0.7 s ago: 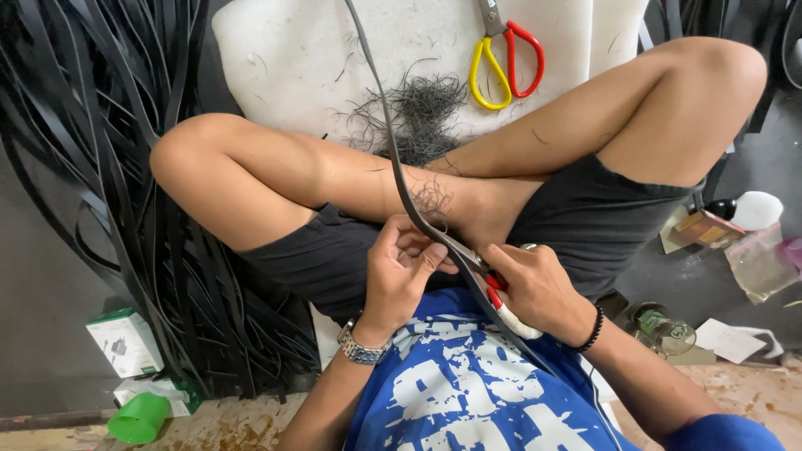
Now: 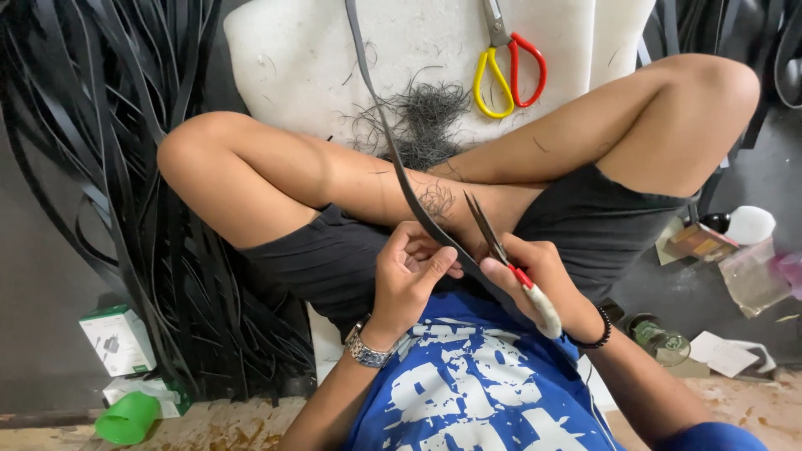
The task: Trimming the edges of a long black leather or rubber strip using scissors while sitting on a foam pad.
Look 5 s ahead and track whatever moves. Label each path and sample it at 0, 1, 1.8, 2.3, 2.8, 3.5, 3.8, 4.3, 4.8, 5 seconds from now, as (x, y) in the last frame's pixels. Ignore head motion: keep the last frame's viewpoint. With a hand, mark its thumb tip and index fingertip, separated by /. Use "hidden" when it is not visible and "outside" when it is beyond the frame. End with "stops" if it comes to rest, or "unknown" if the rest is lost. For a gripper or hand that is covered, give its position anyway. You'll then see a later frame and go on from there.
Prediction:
long black rubber strip: (432, 231) (411, 213) (422, 228) (427, 238) (397, 221) (413, 225) (420, 227) (433, 230) (405, 224) (408, 227)
scissors with red and white wrapped handles: (515, 272) (490, 280) (489, 286) (507, 283) (509, 292) (489, 288) (488, 286) (503, 287) (488, 293) (484, 290)
left hand: (451, 249)/(441, 235) (424, 229)/(413, 214) (437, 248)/(427, 233) (443, 258)/(433, 242) (401, 230)/(397, 212) (427, 245)/(423, 234) (440, 251)/(434, 240) (439, 247)/(435, 234) (415, 233)/(409, 220) (420, 243)/(413, 230)
right hand: (480, 265)/(500, 274) (476, 285)/(497, 281) (474, 284)/(489, 283) (474, 280)/(492, 286) (487, 286)/(497, 294) (476, 292)/(487, 288) (474, 288)/(490, 285) (471, 281)/(486, 292) (472, 293)/(493, 284) (466, 290)/(487, 288)

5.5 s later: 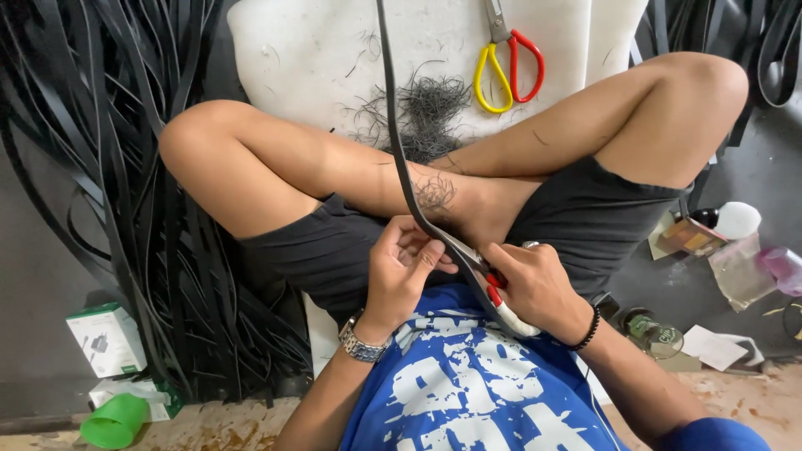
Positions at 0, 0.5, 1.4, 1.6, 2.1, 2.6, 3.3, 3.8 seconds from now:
scissors with red and white wrapped handles: (489, 278) (503, 282) (490, 277) (490, 278) (506, 282) (494, 277) (494, 275) (504, 281)
left hand: (438, 242)/(432, 230) (433, 226)/(430, 213) (439, 235)/(433, 225) (445, 239)/(438, 228) (430, 222)/(428, 210) (436, 228)/(429, 217) (446, 241)/(440, 229) (430, 223)/(430, 210)

